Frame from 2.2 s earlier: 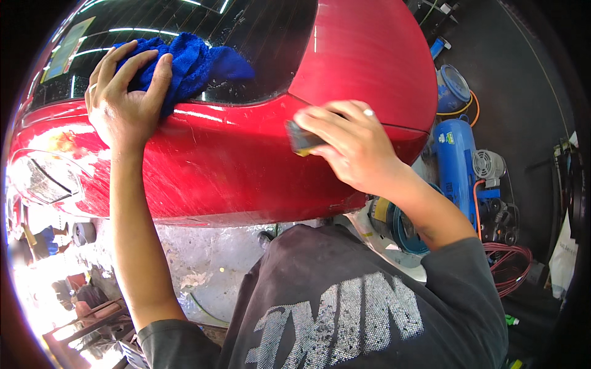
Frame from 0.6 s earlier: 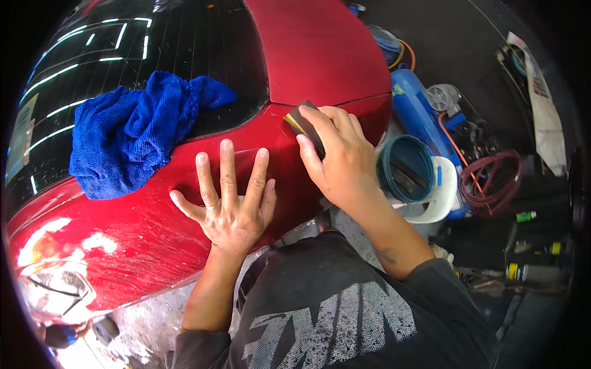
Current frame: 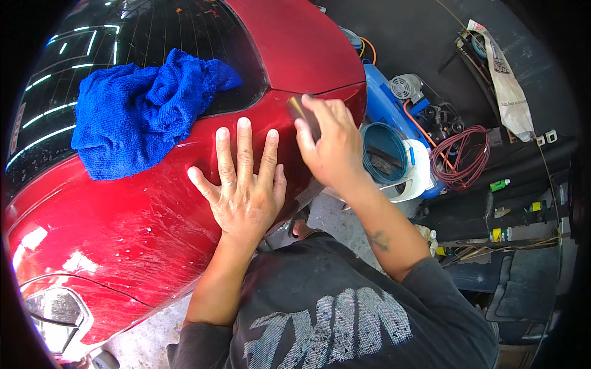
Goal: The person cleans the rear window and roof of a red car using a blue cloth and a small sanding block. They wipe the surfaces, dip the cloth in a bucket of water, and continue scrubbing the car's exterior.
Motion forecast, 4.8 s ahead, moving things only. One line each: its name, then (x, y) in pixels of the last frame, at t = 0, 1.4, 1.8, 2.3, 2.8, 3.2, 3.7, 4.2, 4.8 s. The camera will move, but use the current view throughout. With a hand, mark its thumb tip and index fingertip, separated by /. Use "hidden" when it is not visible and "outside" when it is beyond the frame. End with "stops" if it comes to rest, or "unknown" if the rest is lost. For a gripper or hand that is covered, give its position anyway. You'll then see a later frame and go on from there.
black and yellow sanding block: (305, 116) (304, 121) (302, 114) (304, 109) (302, 108) (305, 126) (304, 121) (302, 94) (386, 104)
right hand: (299, 126)/(306, 102) (299, 125)/(304, 100) (299, 128)/(305, 104) (299, 124)/(304, 100) (298, 121)/(302, 98) (300, 130)/(304, 106) (300, 130)/(303, 108) (305, 103)/(309, 80) (391, 106)/(389, 90)

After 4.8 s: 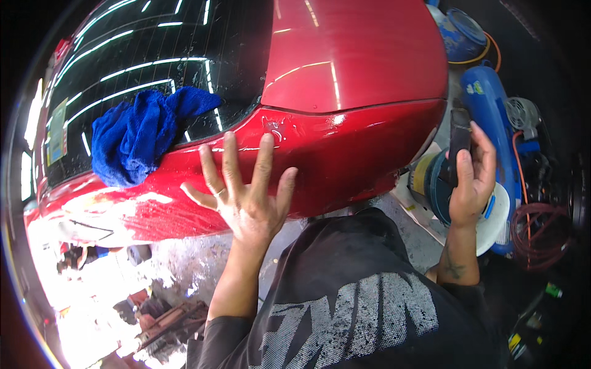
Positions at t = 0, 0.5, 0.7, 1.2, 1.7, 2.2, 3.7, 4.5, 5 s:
black and yellow sanding block: (460, 143) (397, 141) (374, 143) (298, 136) (295, 140) (293, 147) (291, 139) (291, 144) (378, 175)
left hand: (289, 170)/(267, 138) (278, 171)/(250, 146) (311, 171)/(283, 139) (261, 168)/(245, 143) (270, 173)/(258, 147) (270, 171)/(256, 145) (267, 173)/(252, 147) (265, 175)/(249, 147) (262, 175)/(244, 147)
right hand: (464, 151)/(472, 124) (396, 166)/(403, 117) (368, 162)/(374, 120) (298, 154)/(294, 118) (292, 148)/(291, 120) (286, 144)/(285, 116) (289, 153)/(288, 128) (286, 162)/(289, 141) (365, 187)/(380, 159)

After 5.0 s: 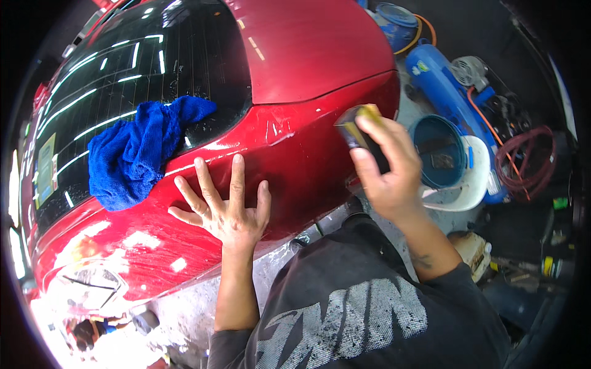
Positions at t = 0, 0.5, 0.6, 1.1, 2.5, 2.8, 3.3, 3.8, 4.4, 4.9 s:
black and yellow sanding block: (364, 136) (409, 74) (399, 69) (363, 99) (281, 139) (285, 139) (276, 140) (262, 147) (335, 109) (379, 92)
left hand: (258, 183)/(238, 156) (300, 172)/(270, 150) (291, 171)/(258, 153) (321, 159)/(278, 140) (247, 171)/(216, 156) unknown
right hand: (356, 152)/(361, 120) (413, 92)/(409, 62) (409, 88)/(403, 55) (366, 122)/(352, 69) (286, 154)/(264, 127) (290, 156)/(267, 128) (292, 151)/(266, 125) (276, 158)/(253, 132) (341, 120)/(321, 89) (385, 106)/(372, 72)

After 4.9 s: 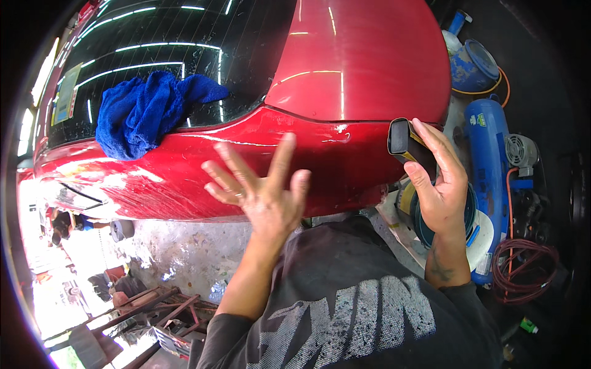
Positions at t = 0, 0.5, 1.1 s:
black and yellow sanding block: (410, 148) (392, 135) (390, 152)
left hand: (304, 167)/(282, 138) (328, 179)/(302, 144) (304, 176)/(274, 139)
right hand: (408, 164)/(415, 122) (391, 155)/(397, 106) (385, 173)/(390, 127)

